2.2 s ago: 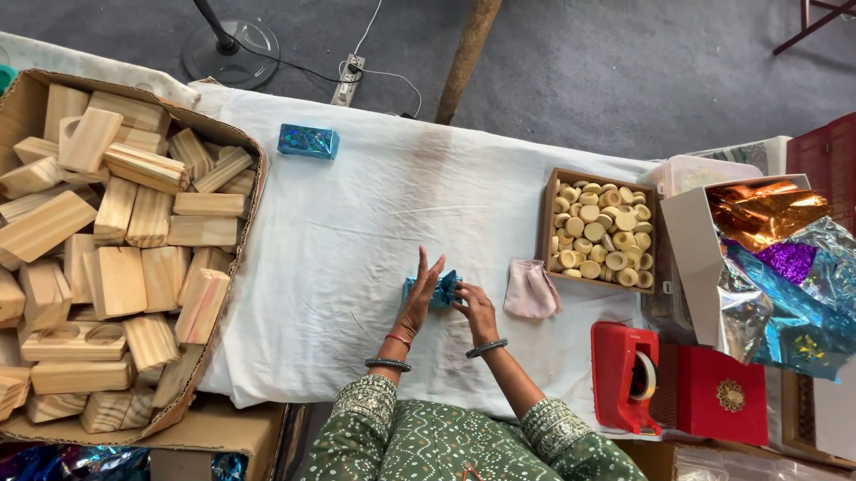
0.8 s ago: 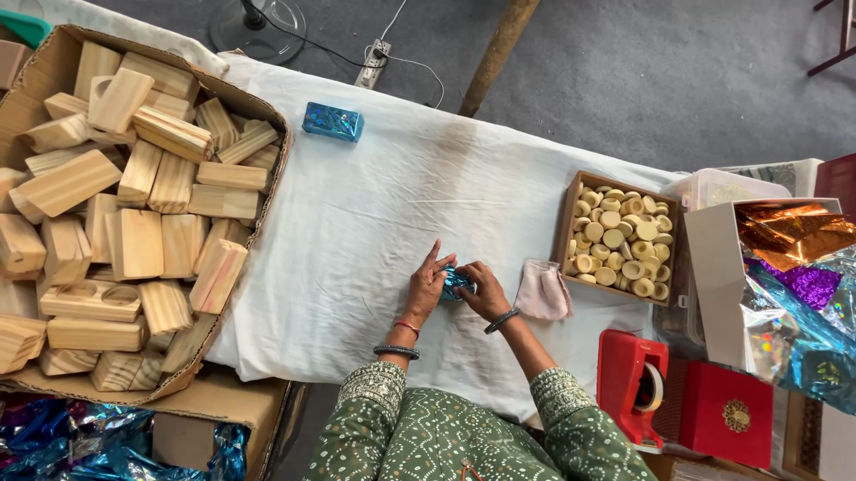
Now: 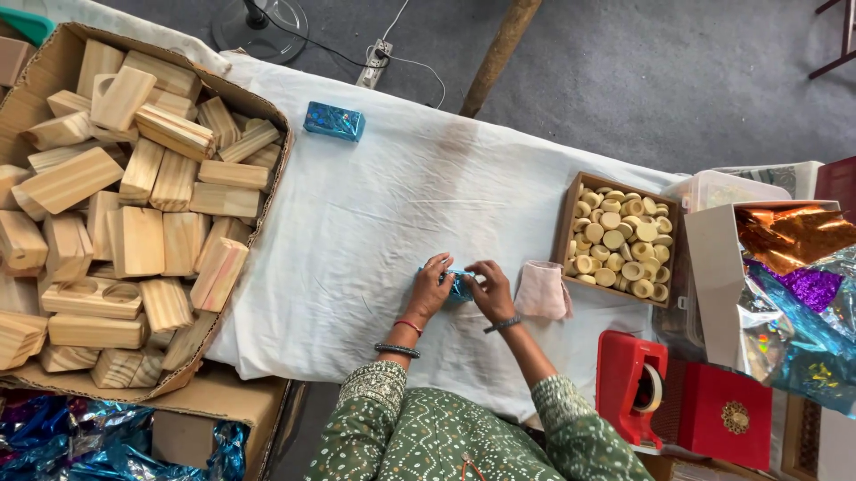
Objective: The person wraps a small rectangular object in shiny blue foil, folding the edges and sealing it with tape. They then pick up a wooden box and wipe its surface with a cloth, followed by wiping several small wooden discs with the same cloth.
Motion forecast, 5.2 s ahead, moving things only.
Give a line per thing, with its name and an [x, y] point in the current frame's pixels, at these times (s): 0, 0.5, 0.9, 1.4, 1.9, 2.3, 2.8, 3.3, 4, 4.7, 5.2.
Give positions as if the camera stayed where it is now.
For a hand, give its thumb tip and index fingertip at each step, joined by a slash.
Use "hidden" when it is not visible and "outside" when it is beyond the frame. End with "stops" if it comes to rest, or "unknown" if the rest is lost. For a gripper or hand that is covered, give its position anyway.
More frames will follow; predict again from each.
left hand: [451, 274]/[453, 258] [448, 268]/[454, 259] [451, 265]/[455, 263] [451, 264]/[457, 261] [452, 264]/[458, 261] [454, 264]/[460, 261] [470, 305]/[468, 268] [465, 291]/[467, 262] [461, 292]/[460, 245] [433, 280]/[452, 241] [435, 281]/[446, 244]
right hand: [464, 275]/[466, 269] [458, 290]/[462, 292] [456, 291]/[469, 282] [468, 295]/[459, 289] [470, 285]/[465, 283] [471, 291]/[470, 287] [477, 294]/[477, 289] [449, 325]/[441, 314] [468, 293]/[469, 279] [454, 293]/[455, 272] [453, 283]/[450, 272]

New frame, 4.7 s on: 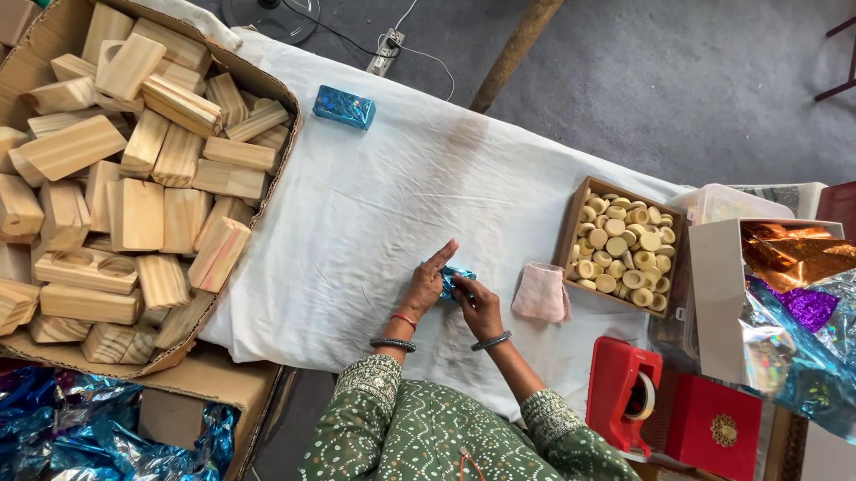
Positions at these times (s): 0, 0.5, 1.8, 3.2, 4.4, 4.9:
left hand: [435, 277]/[456, 239] [437, 278]/[450, 242] [440, 286]/[434, 281] [437, 281]/[441, 275] [440, 276]/[440, 273] [433, 303]/[436, 285]

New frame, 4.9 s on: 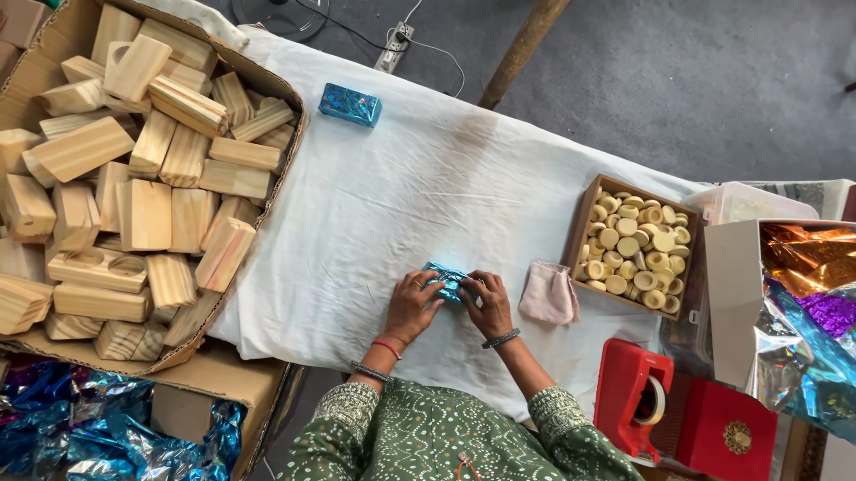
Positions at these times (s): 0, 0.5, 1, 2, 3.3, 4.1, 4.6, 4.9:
left hand: [441, 302]/[443, 284] [449, 294]/[456, 262] [445, 296]/[451, 266] [449, 290]/[443, 275] [440, 288]/[449, 272] [440, 284]/[439, 259] [454, 290]/[453, 266] [457, 311]/[462, 288]
right hand: [463, 288]/[463, 280] [463, 288]/[466, 284] [460, 296]/[464, 284] [463, 296]/[460, 280] [474, 281]/[481, 265] [459, 284]/[457, 278] [471, 294]/[470, 282] [472, 294]/[469, 282]

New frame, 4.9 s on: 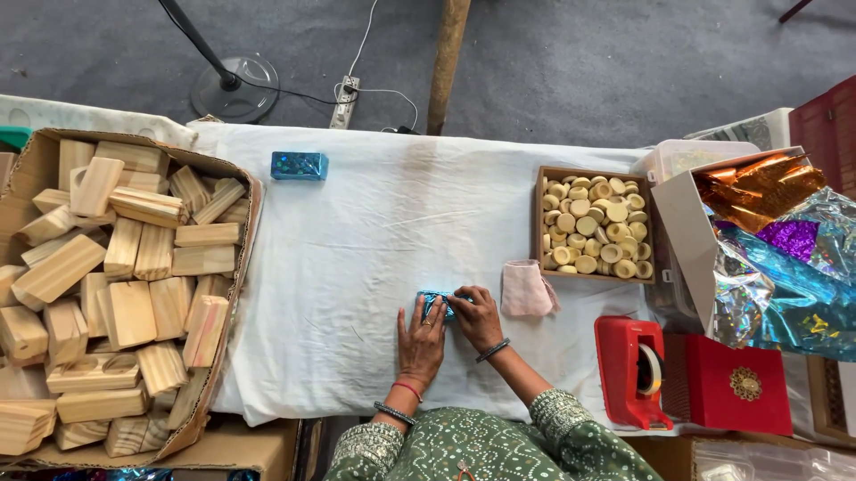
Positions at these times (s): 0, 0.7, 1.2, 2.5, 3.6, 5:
left hand: [444, 326]/[444, 303] [441, 333]/[439, 305] [441, 326]/[438, 297] [445, 331]/[444, 300] [437, 327]/[442, 300] [427, 283]/[421, 292]
right hand: [454, 307]/[449, 296] [574, 373]/[574, 367] [648, 393]/[655, 393] [652, 427]/[651, 426] [443, 296]/[446, 294] [463, 312]/[475, 289]

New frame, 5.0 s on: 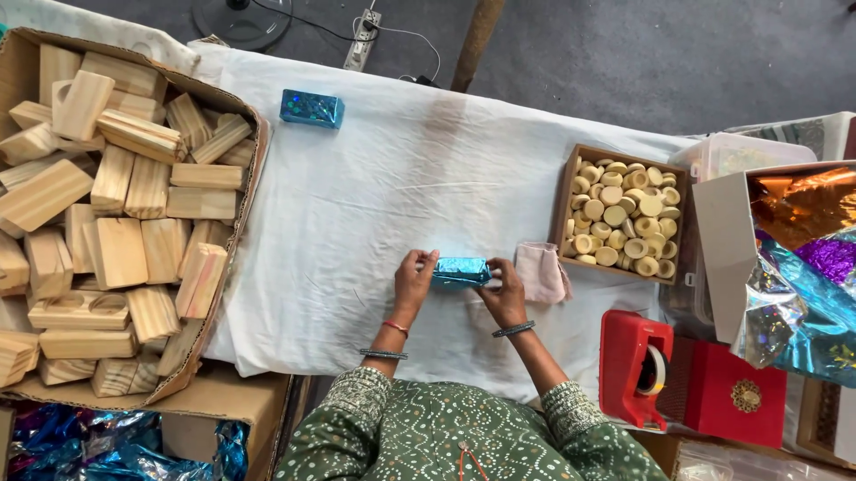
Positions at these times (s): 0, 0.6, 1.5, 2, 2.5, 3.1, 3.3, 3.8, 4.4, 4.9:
blue foil-wrapped block: [460, 271] [459, 276] [460, 282] [464, 271] [473, 275] [475, 289] [460, 288] [419, 204] [383, 133] [371, 129]
left hand: [436, 254]/[428, 262] [447, 290]/[434, 249] [440, 296]/[442, 263] [429, 268]/[432, 269] [456, 276]/[457, 267] [434, 265]/[443, 264] [421, 269]/[427, 264] [362, 258]/[374, 253] [361, 267]/[374, 269] [364, 268]/[378, 272]
right hand: [471, 287]/[485, 264] [477, 300]/[488, 254] [472, 301]/[475, 261] [470, 294]/[486, 266] [475, 293]/[494, 271] [471, 287]/[481, 278] [462, 286]/[460, 295] [441, 210]/[441, 222] [408, 145]/[418, 165] [400, 153]/[424, 140]

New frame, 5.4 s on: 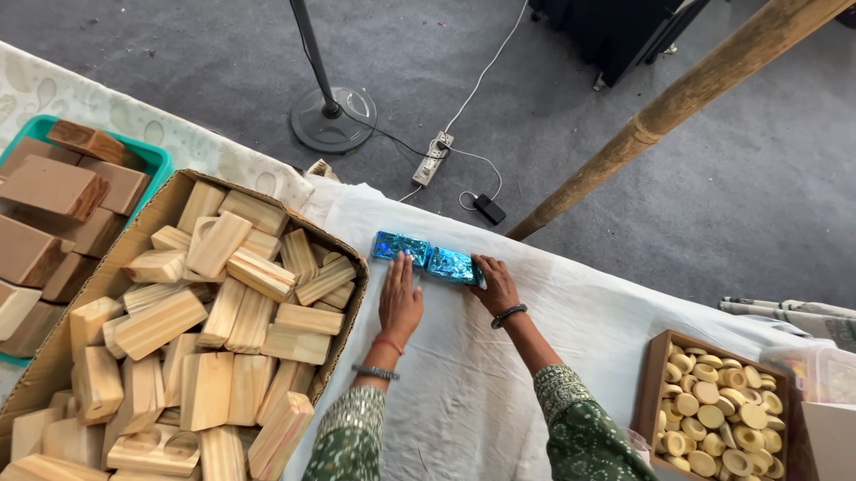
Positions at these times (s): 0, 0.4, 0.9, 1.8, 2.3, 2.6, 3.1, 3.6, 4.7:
pink cloth: [620, 459] [620, 459] [620, 459] [580, 463] [582, 442] [589, 438] [594, 438] [586, 445] outside
wooden block with pink streak: [281, 437] [281, 437] [281, 437] [281, 437] [281, 437] [281, 437] [285, 404] [433, 418] [493, 396]
left hand: [419, 287]/[406, 253] [413, 281]/[423, 248] [428, 320]/[422, 295] outside/[435, 463] [413, 470]/[413, 449] [314, 421]/[314, 403] [312, 403]/[281, 361] [451, 409]/[425, 372] [455, 367]/[469, 355]
right hand: [470, 289]/[472, 252] [470, 284]/[475, 249] [485, 316]/[509, 286] [555, 464]/[581, 434] [575, 447]/[576, 427] [574, 446]/[585, 428] [568, 444]/[591, 425] [573, 445]/[577, 423] outside

